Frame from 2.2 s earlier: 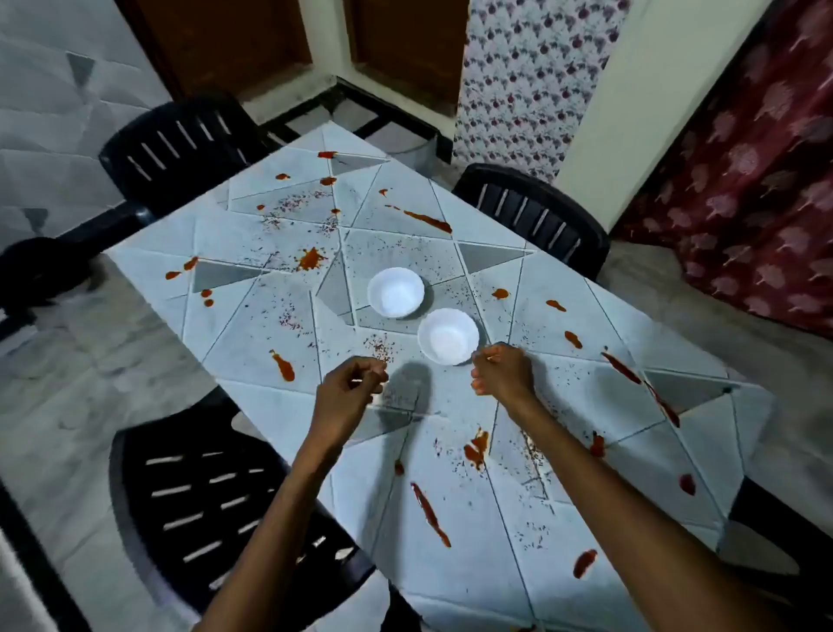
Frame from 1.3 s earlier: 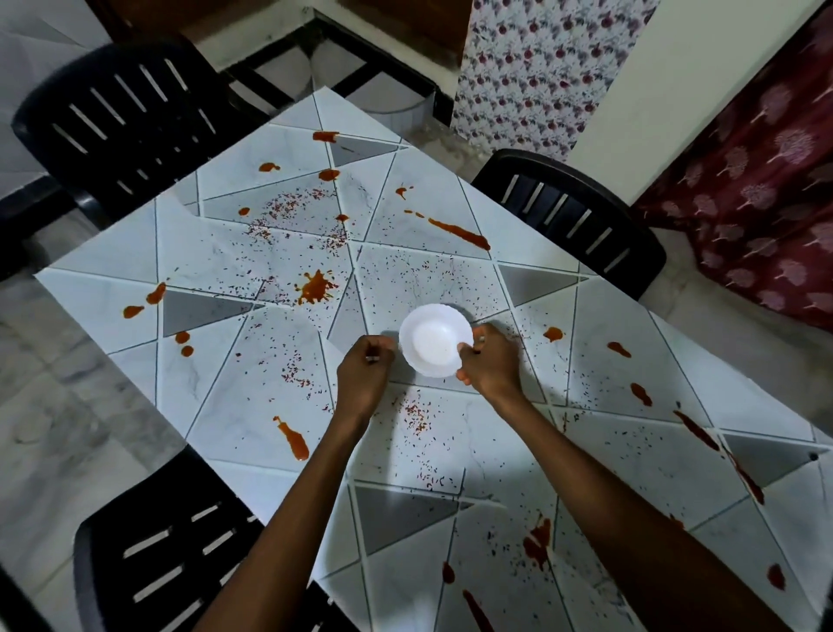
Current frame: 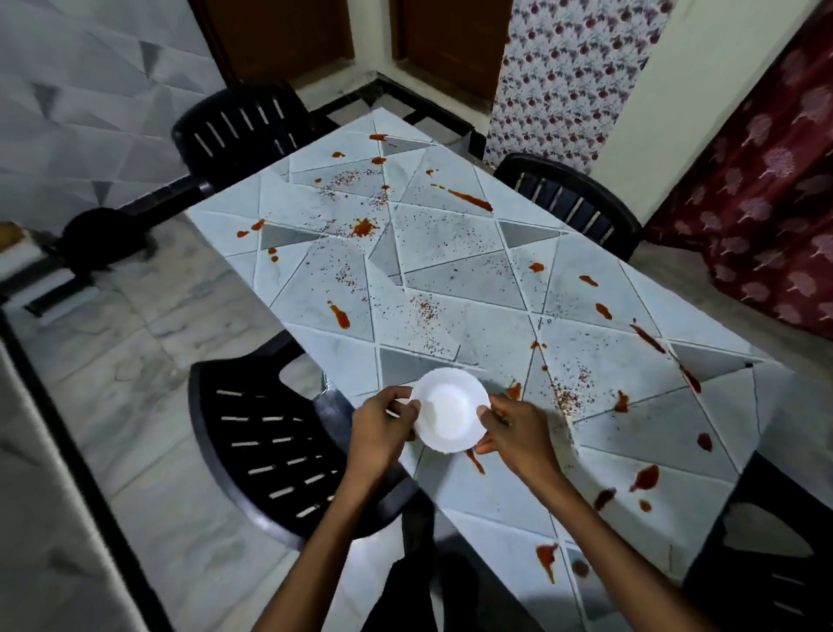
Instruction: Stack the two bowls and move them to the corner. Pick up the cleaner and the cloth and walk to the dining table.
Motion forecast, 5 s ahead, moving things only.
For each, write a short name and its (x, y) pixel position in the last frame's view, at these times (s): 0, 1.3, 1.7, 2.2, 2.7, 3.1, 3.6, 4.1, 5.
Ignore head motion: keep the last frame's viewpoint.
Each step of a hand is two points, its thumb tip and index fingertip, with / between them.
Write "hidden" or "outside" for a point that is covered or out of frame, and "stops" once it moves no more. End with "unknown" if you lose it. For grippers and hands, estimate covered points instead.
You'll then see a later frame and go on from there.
small white bowl: (449, 409) outside outside outside outside outside outside outside hidden
small white bowl: (449, 413) outside outside outside outside outside outside outside hidden
folded orange cloth: (8, 235) (8, 235) (8, 235) (8, 235) (8, 235) (8, 235) (8, 235) (2, 239) outside
left hand: (413, 403)/(416, 395) outside outside outside outside outside outside outside outside
right hand: (484, 412)/(473, 414) outside outside outside outside outside outside outside/(19, 227) outside

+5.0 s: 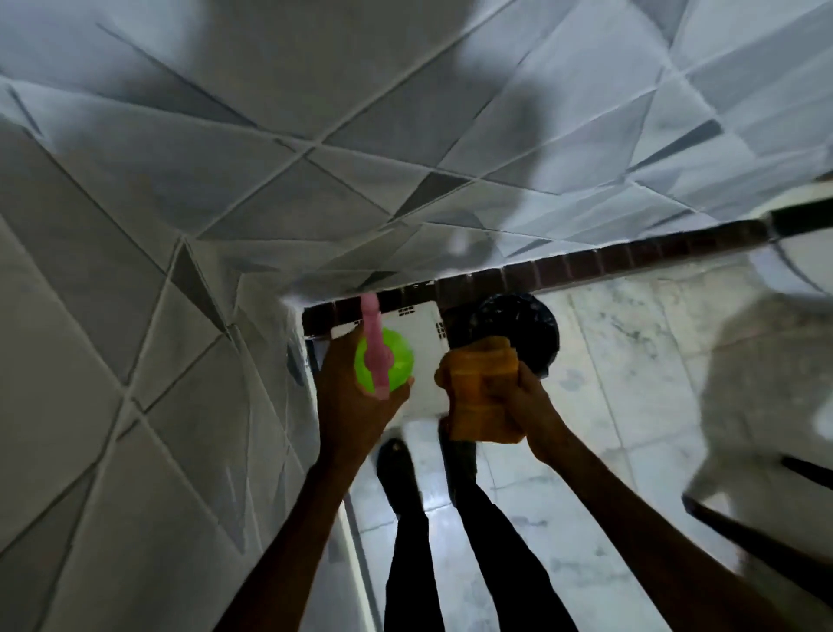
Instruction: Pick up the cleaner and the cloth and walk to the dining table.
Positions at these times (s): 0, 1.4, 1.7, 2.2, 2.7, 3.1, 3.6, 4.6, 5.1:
green spray bottle with pink nozzle: (383, 361) outside hidden hidden hidden hidden hidden hidden outside
folded orange cloth: (483, 391) outside hidden hidden hidden hidden hidden hidden outside
right hand: (491, 388)/(486, 362) outside unknown

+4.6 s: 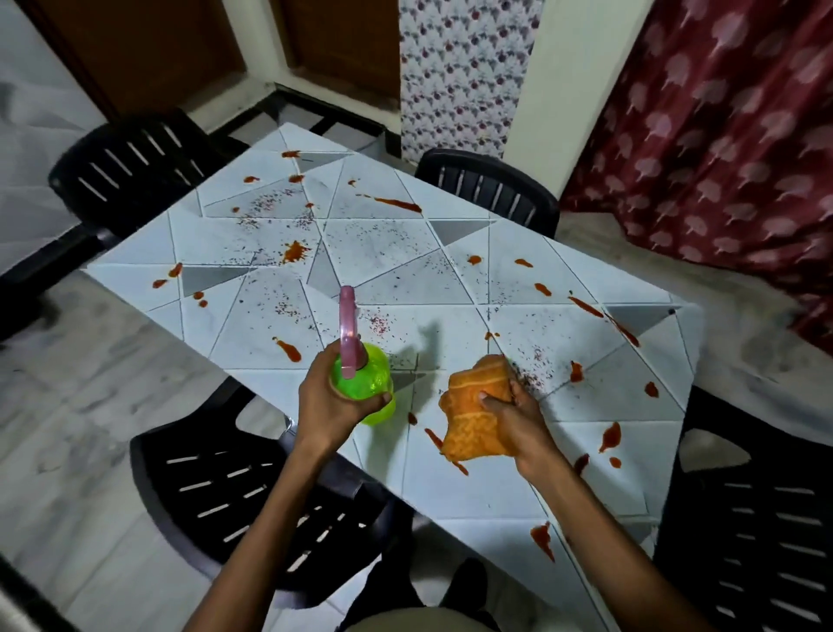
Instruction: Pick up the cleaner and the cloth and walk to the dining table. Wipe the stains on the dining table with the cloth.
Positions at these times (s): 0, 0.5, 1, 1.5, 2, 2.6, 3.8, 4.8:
green spray bottle with pink nozzle: (362, 374) (309, 346) (297, 327) (272, 251) (275, 245) (284, 264) stops
folded orange cloth: (476, 409) (392, 334) (373, 318) (378, 309) (394, 306) (475, 367) (690, 346) (574, 308)
left hand: (392, 400)/(359, 345) (324, 364)/(294, 315) (307, 335)/(278, 291) (283, 259)/(254, 219) (283, 249)/(252, 212) (382, 326)/(391, 324) (533, 325)/(509, 303) (479, 301)/(474, 287)
right hand: (477, 397)/(485, 381) (388, 323)/(402, 309) (369, 307)/(382, 295) (373, 296)/(389, 286) (392, 296)/(404, 284) (474, 358)/(480, 340) (679, 350)/(694, 350) (588, 301)/(591, 289)

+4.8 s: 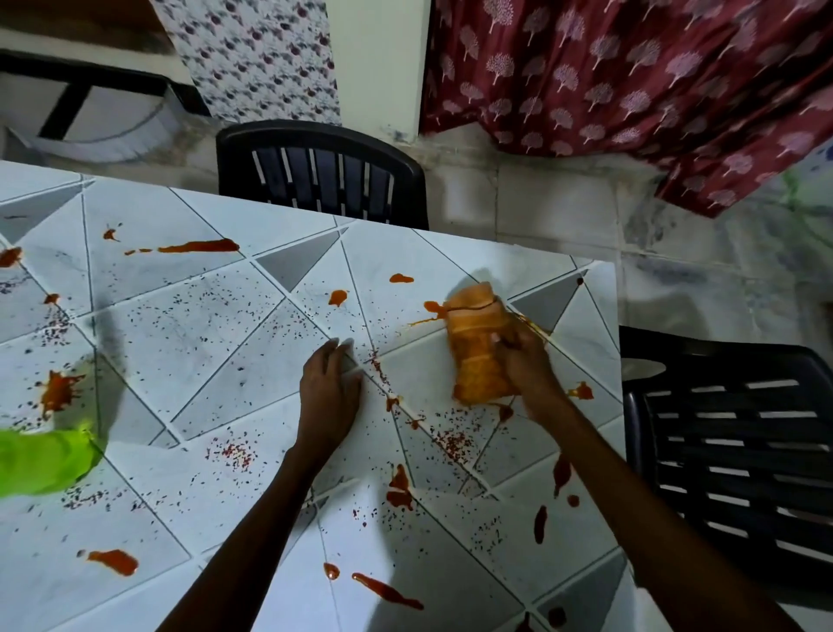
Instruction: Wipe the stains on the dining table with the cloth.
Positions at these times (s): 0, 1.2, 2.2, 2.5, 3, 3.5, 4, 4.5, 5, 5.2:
folded orange cloth: (478, 344) (445, 370) (369, 408) (569, 458) (563, 498) (340, 444) (349, 464) (599, 631) (505, 571) (394, 537)
left hand: (358, 369)/(347, 345) (315, 402)/(300, 374) (322, 429)/(310, 398) (373, 467)/(347, 438) (367, 520)/(335, 487) (280, 504)/(267, 454) (257, 495)/(255, 460) (315, 576)/(300, 532) (283, 587)/(265, 544) (269, 571)/(261, 531)
right hand: (491, 331)/(490, 310) (446, 361)/(448, 338) (379, 400)/(373, 378) (574, 457)/(577, 428) (566, 492)/(570, 462) (331, 436)/(335, 410) (348, 466)/(355, 433) (618, 630)/(618, 600) (507, 563)/(521, 537) (395, 532)/(403, 499)

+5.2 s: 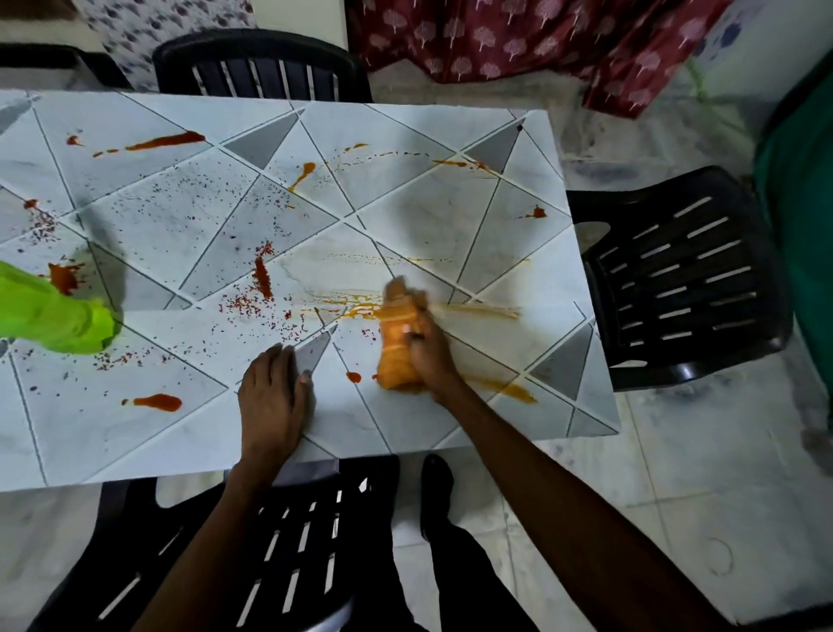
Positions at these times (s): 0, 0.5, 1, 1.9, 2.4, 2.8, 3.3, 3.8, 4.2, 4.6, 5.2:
folded orange cloth: (401, 336) (412, 346) (557, 396) (220, 325) (400, 332) (292, 285) (292, 278) (355, 236) (201, 237) (319, 152) (239, 163)
left hand: (300, 373)/(285, 354) (300, 375)/(285, 354) (309, 377)/(287, 358) (162, 351)/(161, 325) (183, 316)/(166, 284) (178, 311)/(170, 286) (195, 298)/(177, 269) (188, 265)/(168, 243) (174, 253)/(167, 238) (166, 236)/(170, 229) (171, 236)/(167, 225)
right hand: (400, 322)/(402, 312) (414, 334)/(421, 316) (573, 388)/(574, 373) (219, 319)/(236, 305) (413, 327)/(416, 310) (302, 275)/(302, 265) (306, 271)/(300, 256) (360, 235)/(357, 226) (202, 221)/(202, 207) (328, 144)/(320, 130) (235, 156)/(236, 139)

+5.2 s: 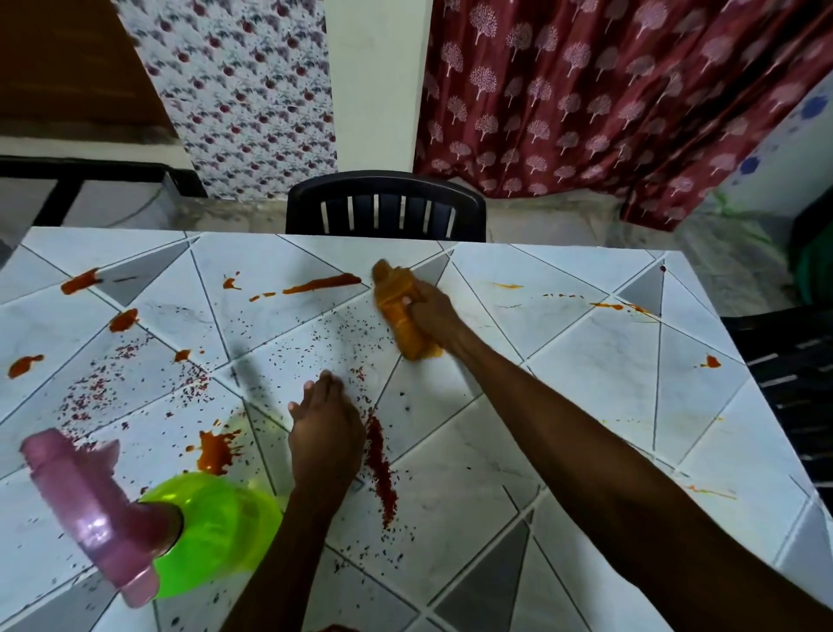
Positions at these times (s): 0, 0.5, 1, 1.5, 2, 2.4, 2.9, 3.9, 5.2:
green spray bottle with pink nozzle: (195, 528) (195, 528) (195, 528) (195, 528) (195, 528) (195, 528) (195, 528) (195, 528) (232, 555)
folded orange cloth: (405, 310) (425, 361) (401, 400) (537, 517) (412, 531) (483, 462) (430, 446) (394, 407) (427, 629)
left hand: (346, 399)/(333, 381) (336, 424)/(319, 392) (340, 456)/(330, 415) (341, 525)/(339, 473) (323, 538)/(326, 483) (334, 522)/(333, 470) (329, 480)/(326, 440) (323, 482)/(333, 432) (268, 621)/(208, 578)
right hand: (406, 305)/(401, 285) (435, 344)/(427, 327) (410, 387)/(402, 369) (549, 502)/(542, 483) (425, 516)/(423, 493) (496, 452)/(492, 436) (442, 431)/(432, 421) (398, 393)/(389, 369) (416, 630)/(423, 566)

